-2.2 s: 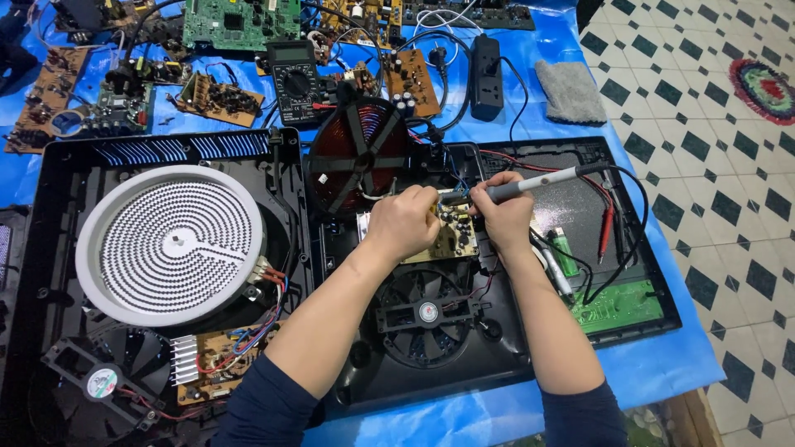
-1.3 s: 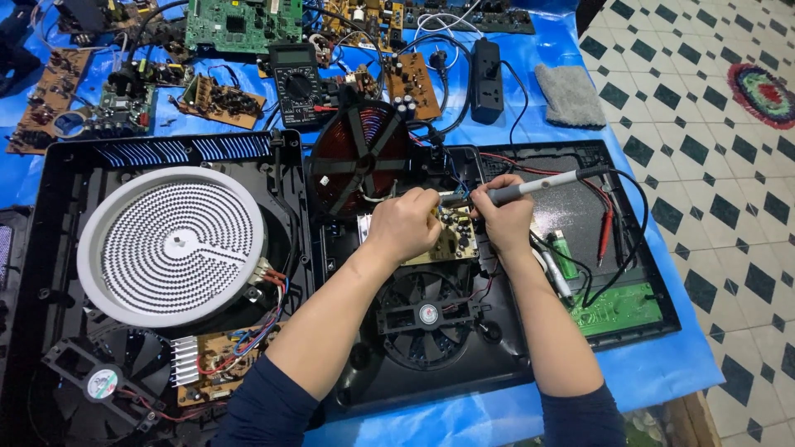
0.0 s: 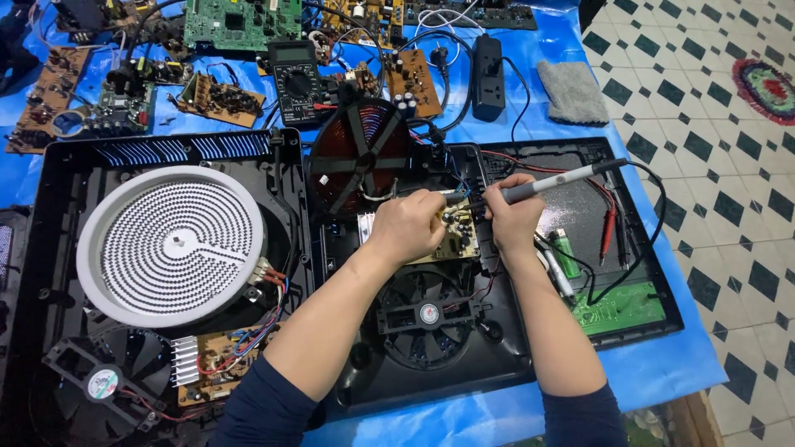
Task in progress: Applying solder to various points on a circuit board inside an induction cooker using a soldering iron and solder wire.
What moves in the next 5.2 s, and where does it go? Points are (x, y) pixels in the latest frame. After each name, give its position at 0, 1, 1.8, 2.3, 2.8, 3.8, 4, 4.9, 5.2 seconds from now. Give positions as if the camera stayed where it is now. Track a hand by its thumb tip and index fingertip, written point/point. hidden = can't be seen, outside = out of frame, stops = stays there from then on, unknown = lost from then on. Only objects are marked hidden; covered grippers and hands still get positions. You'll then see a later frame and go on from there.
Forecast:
grey and white soldering iron: (547, 184) (546, 185) (551, 186) (553, 185) (532, 187) (534, 189) (533, 189) (529, 194) (512, 209)
left hand: (431, 217)/(439, 209) (431, 217)/(442, 206) (432, 212)/(443, 207) (428, 210)/(436, 202) (418, 203)/(429, 198) (432, 221)/(438, 216) (433, 222)/(439, 217) (427, 214)/(431, 210) (434, 225)/(441, 219)
right hand: (489, 190)/(505, 187) (490, 189)/(504, 189) (495, 188)/(507, 187) (494, 188)/(508, 187) (477, 194)/(491, 192) (484, 193)/(497, 196) (484, 194)/(497, 197) (477, 195)/(490, 197) (464, 204)/(474, 207)

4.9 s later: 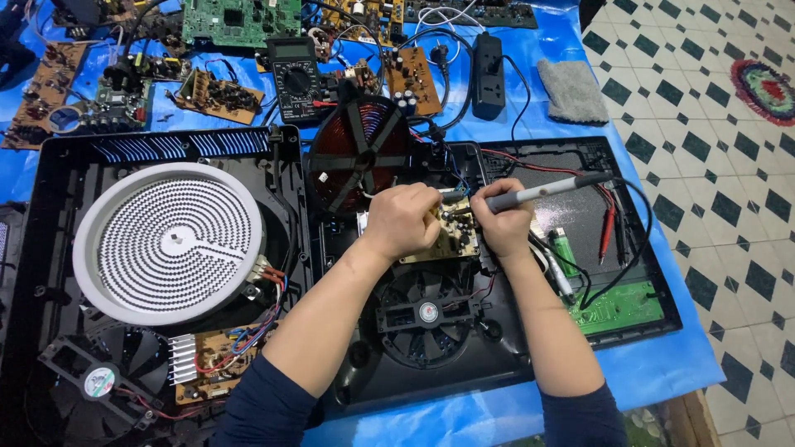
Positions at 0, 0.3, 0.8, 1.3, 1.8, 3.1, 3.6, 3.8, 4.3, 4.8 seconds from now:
grey and white soldering iron: (529, 194) (512, 209) (511, 213) (513, 211) (522, 213) (543, 191) (535, 192) (535, 191) (544, 197) (529, 195)
left hand: (428, 214)/(431, 209) (434, 224)/(441, 219) (432, 225)/(440, 217) (431, 222)/(433, 218) (434, 224)/(441, 217) (440, 223)/(448, 221) (446, 226)/(449, 223) (445, 224)/(450, 221) (439, 219)/(446, 212) (438, 220)/(447, 211)
right hand: (477, 195)/(490, 197) (464, 204)/(475, 207) (461, 206)/(471, 210) (464, 206)/(475, 209) (475, 204)/(484, 211) (500, 195)/(508, 198) (496, 194)/(501, 198) (492, 195)/(501, 199) (496, 195)/(503, 200) (485, 199)/(493, 203)

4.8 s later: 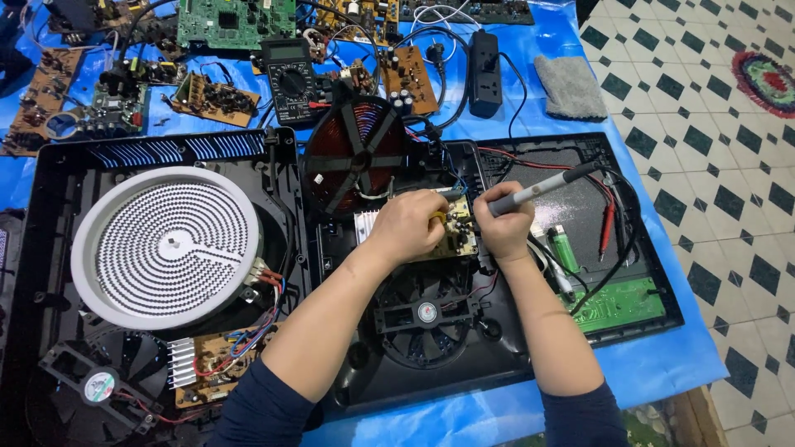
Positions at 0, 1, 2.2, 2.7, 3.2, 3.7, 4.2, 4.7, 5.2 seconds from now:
grey and white soldering iron: (527, 194) (533, 188) (516, 208) (522, 209) (533, 180) (525, 183) (534, 187) (556, 206) (537, 196)
yellow solder wire spool: (437, 217) hidden hidden hidden hidden hidden (430, 215) (427, 189) (451, 216)
left hand: (436, 219)/(445, 210) (439, 221)/(446, 214) (433, 220)/(439, 215) (432, 219)/(437, 215) (432, 219)/(438, 215) (432, 218)/(438, 216) (427, 215)/(435, 212) (422, 185)/(431, 170) (455, 209)/(462, 197)
right hand: (482, 198)/(491, 202) (492, 195)/(499, 199) (469, 209)/(479, 214) (472, 204)/(483, 212) (484, 187)/(496, 192) (479, 191)/(490, 195) (482, 190)/(492, 195) (503, 210)/(503, 209) (481, 208)/(487, 202)

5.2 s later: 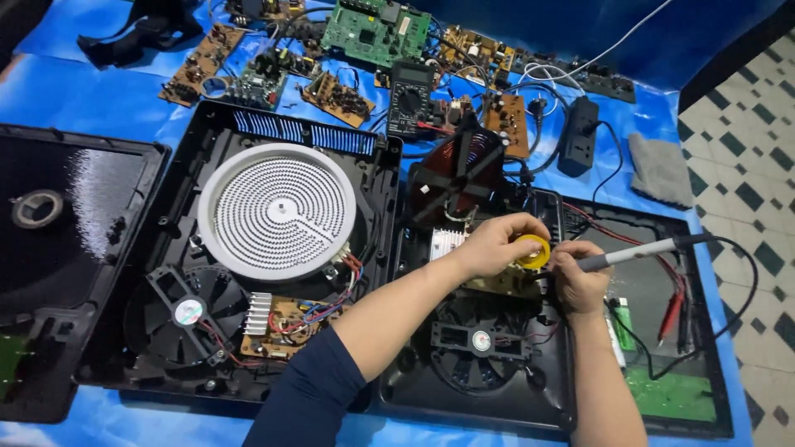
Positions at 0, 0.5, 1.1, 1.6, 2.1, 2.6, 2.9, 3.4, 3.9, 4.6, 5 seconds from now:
grey and white soldering iron: (619, 256) (614, 256) (645, 263) (648, 262) (632, 255) (637, 257) (640, 256) (641, 258) (649, 260) (636, 289) (615, 314)
yellow solder wire spool: (532, 252) (533, 255) (532, 249) (529, 245) (525, 244) (533, 251) (527, 249) (515, 232) (506, 222) (503, 238) (508, 246)
left hand: (537, 246)/(548, 237) (538, 248)/(549, 240) (536, 242)/(545, 235) (532, 238)/(545, 232) (527, 234)/(536, 224) (534, 243)/(547, 235) (531, 240)/(543, 233) (518, 223)/(529, 217) (506, 210)/(515, 204) (502, 244)/(517, 237) (507, 251)/(521, 245)
right hand: (557, 254)/(564, 249) (547, 260)/(556, 251) (585, 253)/(586, 257) (587, 251)/(591, 256) (562, 255)/(578, 232) (569, 248)/(574, 254) (574, 247)/(581, 259) (574, 243)/(581, 251) (607, 239)/(600, 250) (565, 263)/(577, 268) (554, 288)/(580, 290)

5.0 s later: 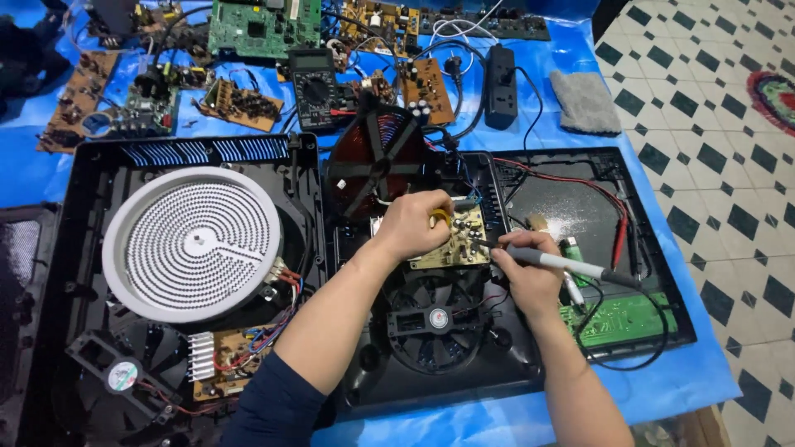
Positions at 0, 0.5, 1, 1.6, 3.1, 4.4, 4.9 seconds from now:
grey and white soldering iron: (553, 261) (550, 260) (540, 265) (530, 280) (526, 284) (526, 287) (536, 283)
right hand: (493, 249)/(517, 245) (498, 246)/(516, 243) (486, 250)/(505, 247) (491, 252)/(500, 256) (486, 256)/(493, 260) (486, 260)/(494, 263) (495, 257)/(502, 262)

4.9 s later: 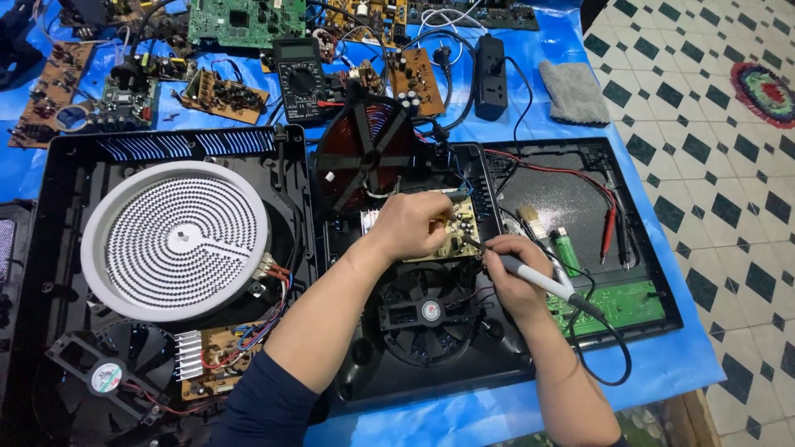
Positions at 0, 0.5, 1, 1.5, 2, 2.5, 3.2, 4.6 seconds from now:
grey and white soldering iron: (528, 273) (522, 272) (520, 271) (559, 269) (564, 269) (570, 273) (553, 249) (518, 222)
yellow solder wire spool: hidden hidden hidden (454, 217) (462, 232) (462, 230) (397, 239) hidden
left hand: (438, 227)/(444, 220) (436, 228)/(442, 222) (436, 226)/(444, 222) (458, 217)/(465, 200) (468, 237)/(475, 217) (468, 230)/(477, 212) (402, 239)/(411, 229) (407, 244)/(418, 233)
right hand: (487, 247)/(494, 253) (481, 246)/(488, 252) (480, 246)/(485, 250) (510, 237)/(515, 233) (524, 234)/(522, 233) (531, 234)/(530, 236) (526, 220)/(504, 231) (484, 202)/(479, 219)

